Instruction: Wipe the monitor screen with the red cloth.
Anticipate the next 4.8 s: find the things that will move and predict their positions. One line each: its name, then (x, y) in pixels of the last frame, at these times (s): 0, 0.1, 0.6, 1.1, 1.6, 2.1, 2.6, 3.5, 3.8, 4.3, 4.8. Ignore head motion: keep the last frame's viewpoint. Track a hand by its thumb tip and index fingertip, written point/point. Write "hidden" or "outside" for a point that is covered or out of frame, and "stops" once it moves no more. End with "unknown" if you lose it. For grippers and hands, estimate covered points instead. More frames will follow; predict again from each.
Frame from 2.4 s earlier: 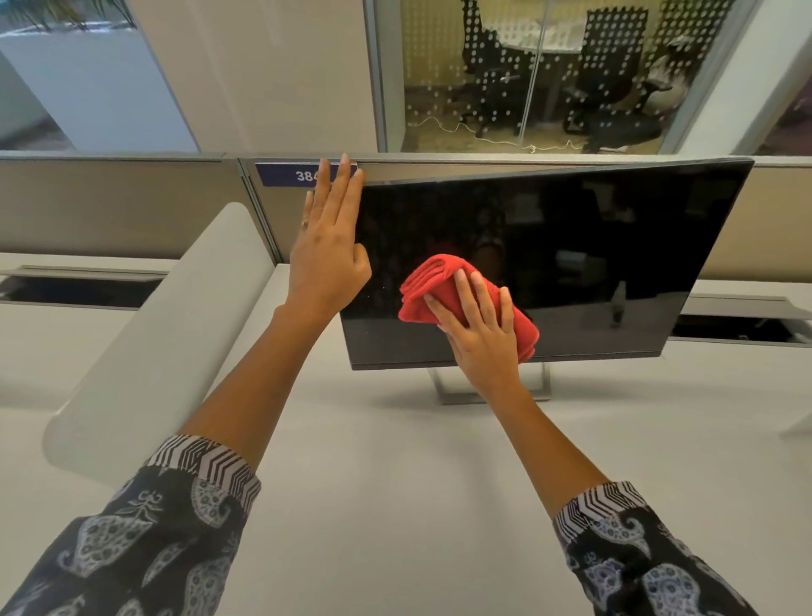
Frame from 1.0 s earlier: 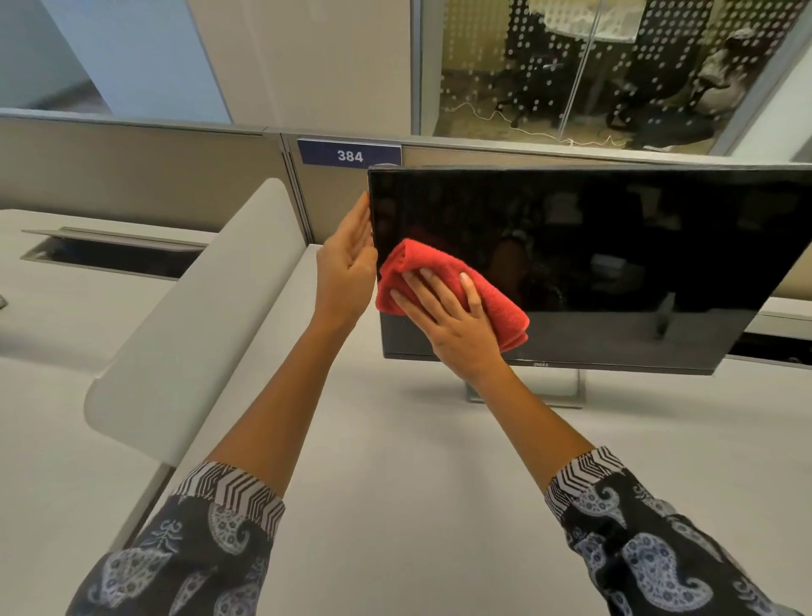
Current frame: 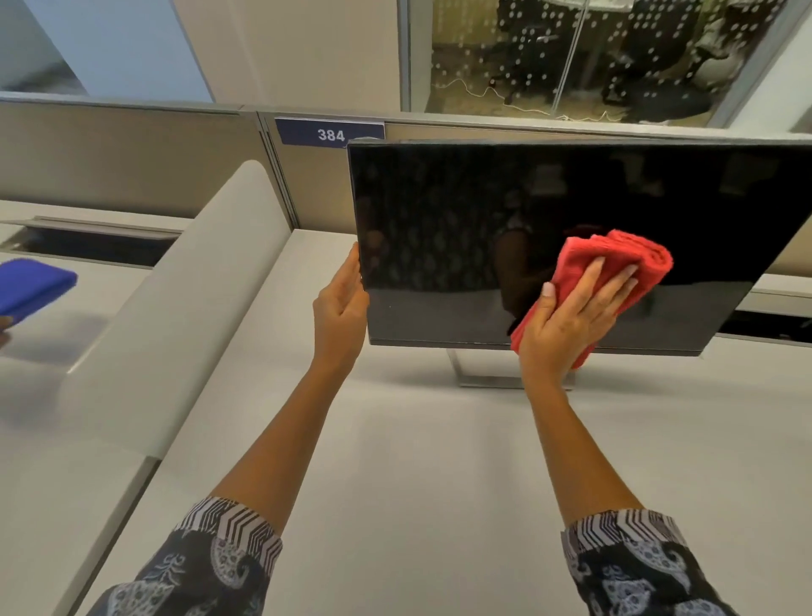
red cloth: (596, 286) (558, 282) (445, 312) (439, 216) (448, 342) (439, 218) (479, 317) (492, 298) (583, 217) (410, 236) (467, 270)
left hand: (366, 275)/(359, 243) (363, 274)/(358, 243) (344, 284)/(354, 266) (334, 296)/(353, 277) (338, 290)/(353, 274) (333, 303)/(352, 283) (335, 300)/(353, 283) (331, 297)/(353, 285) (336, 286)/(354, 272) (332, 281)/(352, 261) (328, 280)/(351, 263)
right hand: (560, 278)/(610, 263) (508, 273)/(557, 253) (431, 333)/(400, 307) (409, 224)/(403, 175) (427, 362)/(399, 329) (411, 228)/(388, 184) (473, 316)/(440, 282) (489, 311)/(467, 269) (565, 197)/(597, 151) (381, 245)/(365, 203) (458, 273)/(449, 229)

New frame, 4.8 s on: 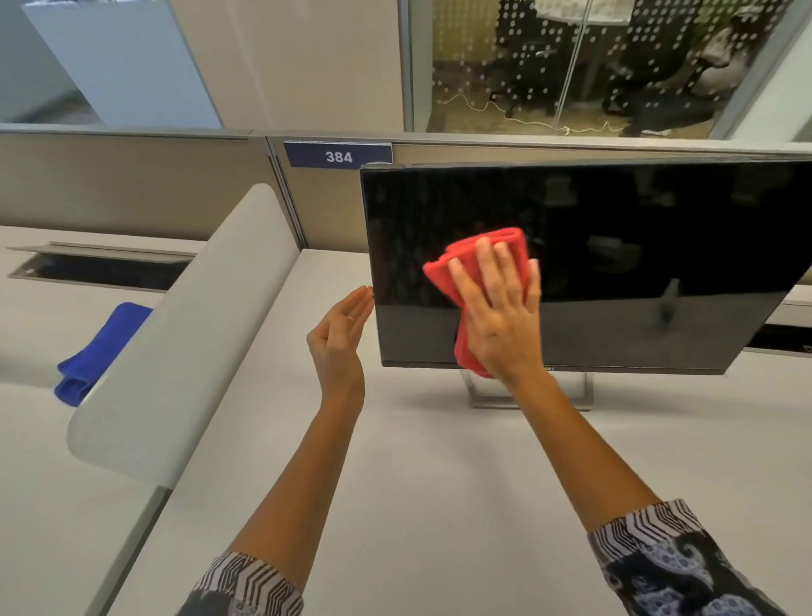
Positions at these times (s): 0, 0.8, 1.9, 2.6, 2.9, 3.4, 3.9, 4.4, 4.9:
red cloth: (482, 292) (453, 347) (587, 393) (533, 400) (622, 412) (497, 410) (571, 408) (490, 409) (498, 402)
left hand: (342, 306)/(364, 288) (349, 312)/(367, 290) (365, 352)/(376, 332) (365, 351)/(374, 332) (364, 352)/(375, 333) (364, 349)/(373, 331) (364, 352)/(375, 332) stops
right hand: (473, 294)/(464, 252) (429, 363)/(431, 325) (562, 381)/(594, 357) (507, 394)/(516, 366) (586, 387)/(604, 371) (458, 395)/(473, 369) (539, 386)/(566, 367) (449, 394)/(468, 366) (469, 395)/(485, 363)

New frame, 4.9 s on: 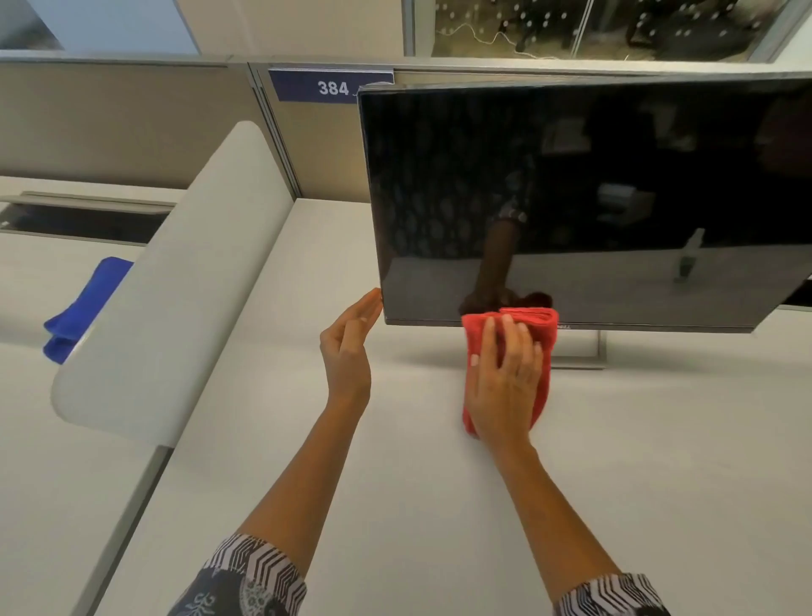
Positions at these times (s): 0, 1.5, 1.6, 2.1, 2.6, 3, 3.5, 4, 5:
red cloth: (509, 362) (607, 368) (585, 370) (560, 377) (587, 380) (592, 377) (595, 383) (670, 364) (627, 220)
left hand: (360, 310)/(379, 288) (364, 319)/(386, 306) (360, 324)/(381, 307) (362, 326)/(380, 309) (369, 327)/(377, 311) (371, 325)/(377, 310) (371, 326)/(378, 310) (391, 307)/(378, 274) (443, 127)/(437, 64)
right hand: (477, 354)/(495, 321) (602, 346)/(632, 323) (566, 349)/(594, 328) (591, 353)/(608, 329) (646, 362)/(671, 355) (551, 337)/(627, 346) (601, 360)/(635, 356) (706, 342)/(743, 338) (583, 202)/(639, 169)

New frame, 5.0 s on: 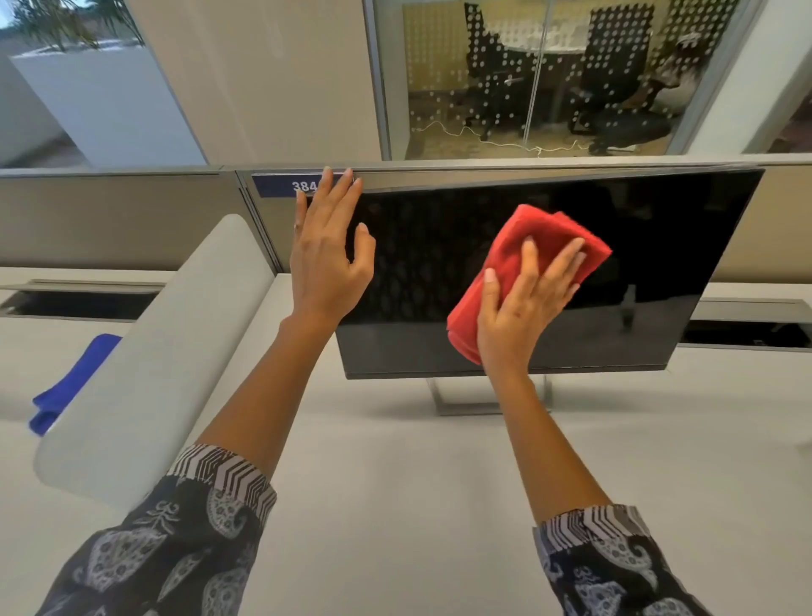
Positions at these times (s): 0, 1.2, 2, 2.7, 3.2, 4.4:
red cloth: (524, 279) (641, 271) (428, 310) (386, 308) (560, 318) (608, 404)
left hand: (364, 221)/(359, 179) (347, 232)/(355, 189) (310, 234)/(318, 185) (286, 219)/(301, 189) (328, 235)/(317, 185) (499, 217)/(492, 173)
right hand: (489, 267)/(526, 241) (656, 247)/(697, 221) (408, 319)/(394, 282) (354, 322)/(330, 287) (546, 320)/(560, 282) (580, 395)/(586, 366)

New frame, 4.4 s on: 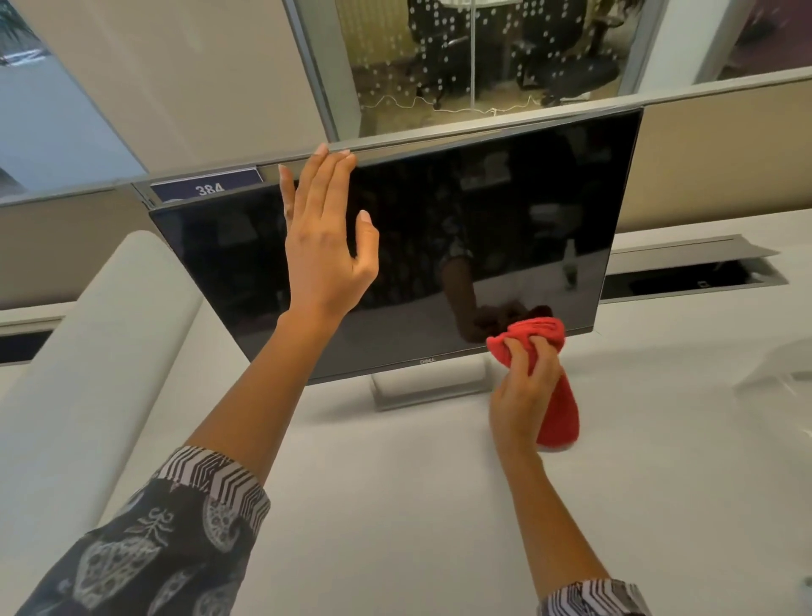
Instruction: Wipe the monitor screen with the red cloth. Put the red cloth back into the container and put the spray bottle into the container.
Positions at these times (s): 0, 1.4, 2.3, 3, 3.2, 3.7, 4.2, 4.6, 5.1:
red cloth: (538, 377) (577, 231) (556, 233) (560, 410) (541, 423) (556, 448) outside outside outside
left hand: (363, 203)/(349, 154) (365, 216)/(352, 159) (367, 222)/(355, 160) (403, 264)/(373, 189) (489, 368)/(455, 314) (572, 405)/(566, 396) outside outside outside
right hand: (510, 372)/(513, 341) (560, 202)/(594, 166) (537, 224)/(543, 181) (540, 391)/(554, 352) (534, 388)/(548, 345) (545, 416)/(592, 355) outside outside outside

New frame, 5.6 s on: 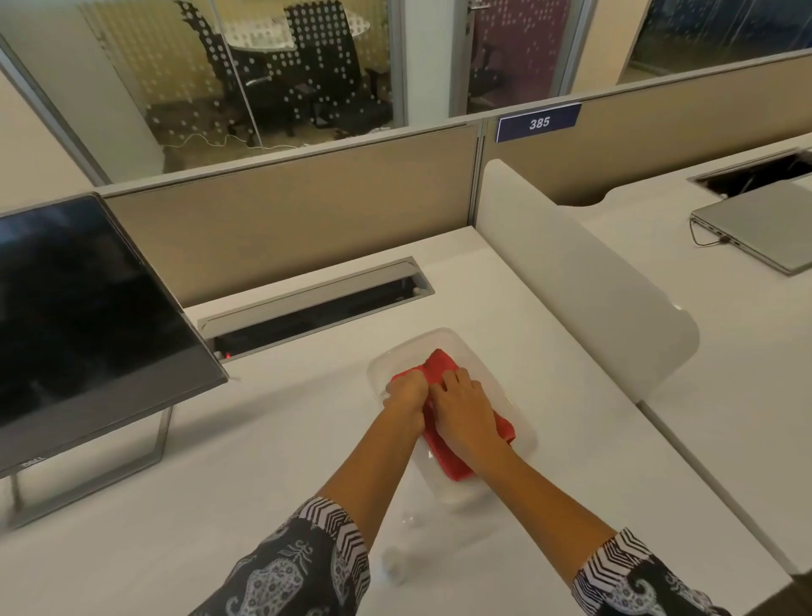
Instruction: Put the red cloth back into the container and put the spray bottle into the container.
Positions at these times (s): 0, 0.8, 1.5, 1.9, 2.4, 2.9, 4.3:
small white spray bottle: (393, 565) (393, 565) (393, 565) (364, 552) (331, 530) (336, 531) (357, 414)
clear bottle cap: (410, 519) (410, 519) hidden hidden hidden (331, 516) (363, 391)
left hand: (423, 386)/(429, 386) (356, 395)/(356, 370) (366, 594)/(377, 527) (367, 580)/(367, 543) (338, 555)/(333, 524) (341, 551)/(338, 525) (367, 423)/(367, 401)
right hand: (431, 393)/(434, 388) (427, 403)/(425, 389) (430, 572)/(426, 549) (386, 571)/(388, 551) (383, 526)/(383, 502) (321, 521)/(314, 490) (346, 409)/(349, 400)

